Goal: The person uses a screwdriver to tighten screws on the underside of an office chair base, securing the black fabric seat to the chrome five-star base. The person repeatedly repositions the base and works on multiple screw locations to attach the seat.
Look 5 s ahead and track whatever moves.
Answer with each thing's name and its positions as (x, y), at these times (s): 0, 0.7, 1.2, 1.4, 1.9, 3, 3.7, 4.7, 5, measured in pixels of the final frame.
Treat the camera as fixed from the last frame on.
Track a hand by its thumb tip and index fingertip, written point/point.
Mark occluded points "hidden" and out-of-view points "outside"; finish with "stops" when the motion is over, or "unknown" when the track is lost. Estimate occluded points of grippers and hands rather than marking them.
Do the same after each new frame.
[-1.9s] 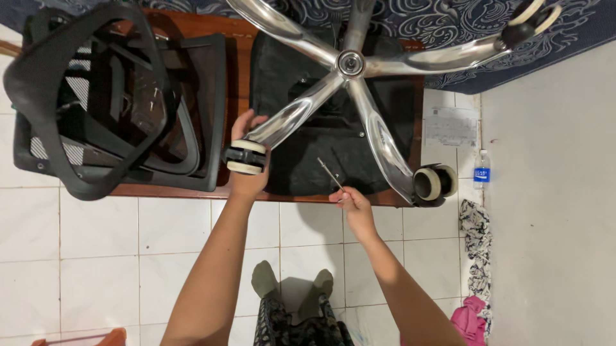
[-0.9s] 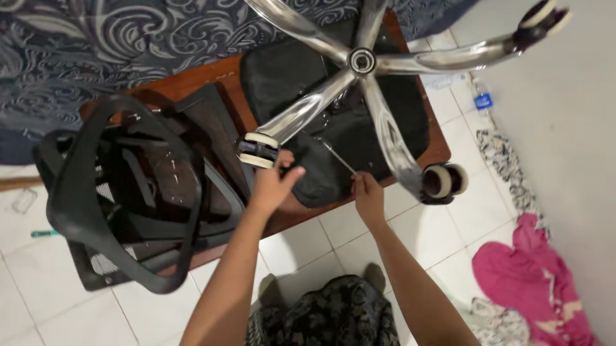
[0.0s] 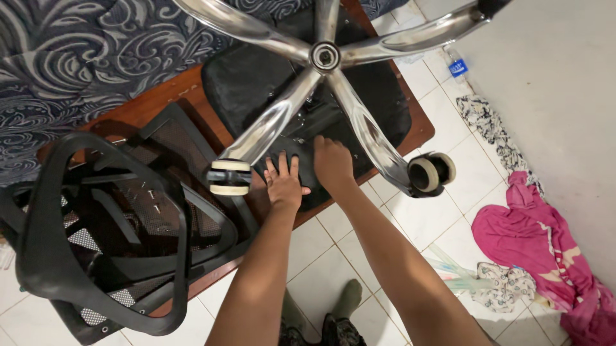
L-shaped metal screwdriver: (312, 142) (299, 138) (304, 142) (301, 142) (302, 139) (298, 127) stops
right hand: (320, 150)/(321, 148) (302, 140)/(299, 138) (312, 155)/(302, 142) (304, 152)/(297, 143) (297, 148)/(295, 136) (304, 131)/(294, 119) (295, 127)/(295, 125) (291, 123)/(300, 123) (297, 134)/(297, 123)

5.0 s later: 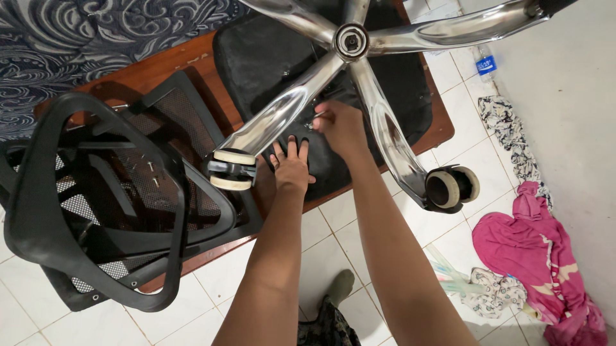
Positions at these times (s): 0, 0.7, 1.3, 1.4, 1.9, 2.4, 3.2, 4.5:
right hand: (316, 121)/(317, 110) (312, 122)/(321, 118) (320, 117)/(324, 108) (314, 121)/(317, 115) (319, 107)/(319, 99) (311, 123)/(316, 118) (318, 121)/(324, 116) (310, 126)/(310, 120)

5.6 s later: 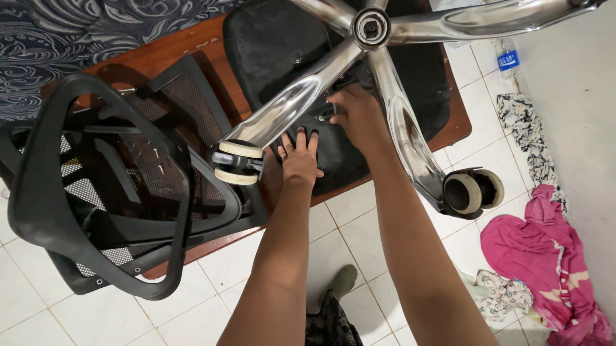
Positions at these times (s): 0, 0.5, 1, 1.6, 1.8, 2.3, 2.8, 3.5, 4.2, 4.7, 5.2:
L-shaped metal screwdriver: (333, 109) (328, 115) (327, 114) (332, 111) (333, 113) (327, 107) (325, 117) (320, 110) (329, 111) (321, 105) (323, 104)
right hand: (330, 119)/(331, 100) (320, 123)/(328, 111) (317, 124)/(331, 110) (339, 97)/(333, 100) (337, 108)/(337, 104) (327, 104)/(333, 102) (328, 125)/(320, 115) (310, 111)/(321, 108) (333, 112)/(325, 104) (325, 111)/(318, 102) (325, 112)/(319, 103)

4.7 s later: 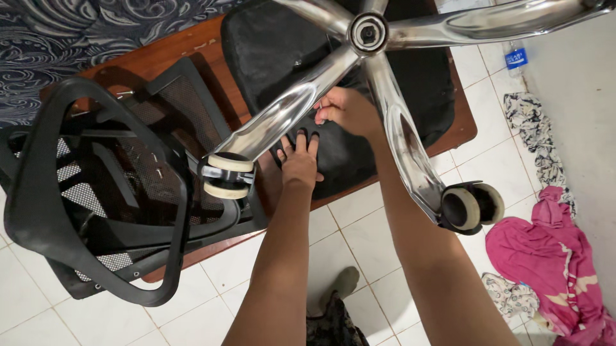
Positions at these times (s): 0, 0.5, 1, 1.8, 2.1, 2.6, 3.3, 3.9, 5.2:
L-shaped metal screwdriver: (319, 110) (321, 109) (325, 118) (327, 119) (326, 117) (331, 98) (262, 151) (202, 196) outside
left hand: (320, 180)/(315, 134) (321, 180)/(315, 134) (320, 181)/(314, 135) (322, 181)/(316, 135) (323, 180)/(316, 134) (326, 180)/(316, 146) (152, 192)/(149, 183) (173, 158)/(167, 149) unknown
right hand: (323, 116)/(316, 107) (323, 117)/(317, 108) (327, 112)/(327, 106) (326, 119)/(335, 119) (326, 115)/(335, 118) (336, 98)/(344, 98) (239, 206)/(252, 204) (209, 196)/(218, 195) outside

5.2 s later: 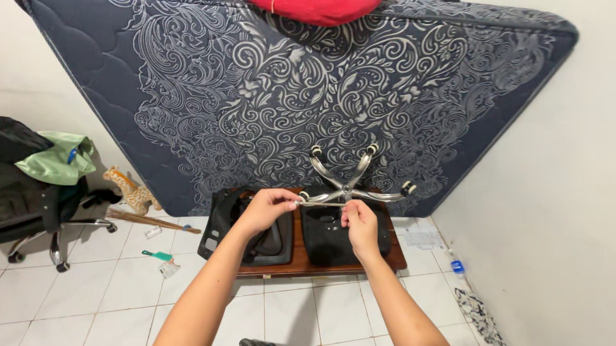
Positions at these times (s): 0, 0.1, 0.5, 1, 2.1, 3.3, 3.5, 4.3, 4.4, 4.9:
black chair seat with chrome five-star base: (344, 204) (344, 204) (344, 204) (344, 204) (344, 204) (344, 204) (344, 204) (358, 198) stops
L-shaped metal screwdriver: (324, 204) (326, 203) (330, 201) (329, 197) (355, 191) (461, 200) (448, 209) (438, 221) stops
small metal screw: (300, 203) (301, 201) (306, 198) (306, 195) (343, 170) (452, 188) (441, 201) (430, 215) stops
left hand: (295, 206)/(299, 201) (297, 204)/(302, 199) (305, 200)/(307, 193) (304, 197)/(306, 190) (341, 174)/(346, 163) (431, 221)/(426, 217) (414, 248)/(407, 248) (401, 233)/(388, 217) (401, 238)/(388, 222) (394, 264)/(391, 244)
right hand: (350, 202)/(343, 208) (351, 202)/(345, 208) (352, 202)/(351, 205) (355, 198)/(349, 204) (365, 206)/(359, 207) (469, 212)/(465, 215) (457, 218)/(455, 223) (447, 227)/(444, 229) stops

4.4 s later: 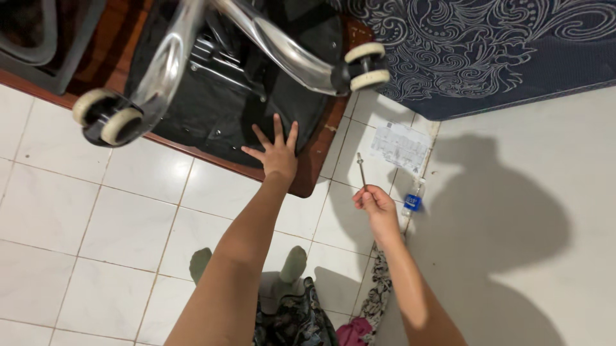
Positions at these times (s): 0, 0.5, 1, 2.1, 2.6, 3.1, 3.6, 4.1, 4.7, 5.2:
black chair seat with chrome five-star base: (229, 53) (225, 46) (202, 33) (195, 42) (203, 44) (196, 32) stops
L-shaped metal screwdriver: (363, 174) (358, 172) (339, 178) (333, 156) (280, 161) (243, 140) (223, 136) (205, 122) (212, 119) (213, 120)
small metal screw: (359, 158) (348, 159) (336, 160) (327, 134) (260, 147) (221, 130) (206, 132) (216, 128) hidden hidden
left hand: (295, 159)/(295, 124) (249, 189)/(265, 161) (150, 161)/(182, 149) (271, 161)/(290, 138) (256, 196)/(258, 161) (213, 171)/(195, 138) (212, 169)/(197, 138) (212, 169)/(198, 139) (229, 169)/(198, 139) (228, 172)/(196, 137)
right hand: (364, 193)/(358, 194) (360, 192)/(353, 191) (341, 197)/(335, 197) (337, 176)/(330, 176) (297, 174)/(298, 173) (259, 148)/(262, 149) (238, 138)/(243, 140) (209, 134)/(218, 121) (226, 124)/(228, 118) (227, 129)/(229, 123)

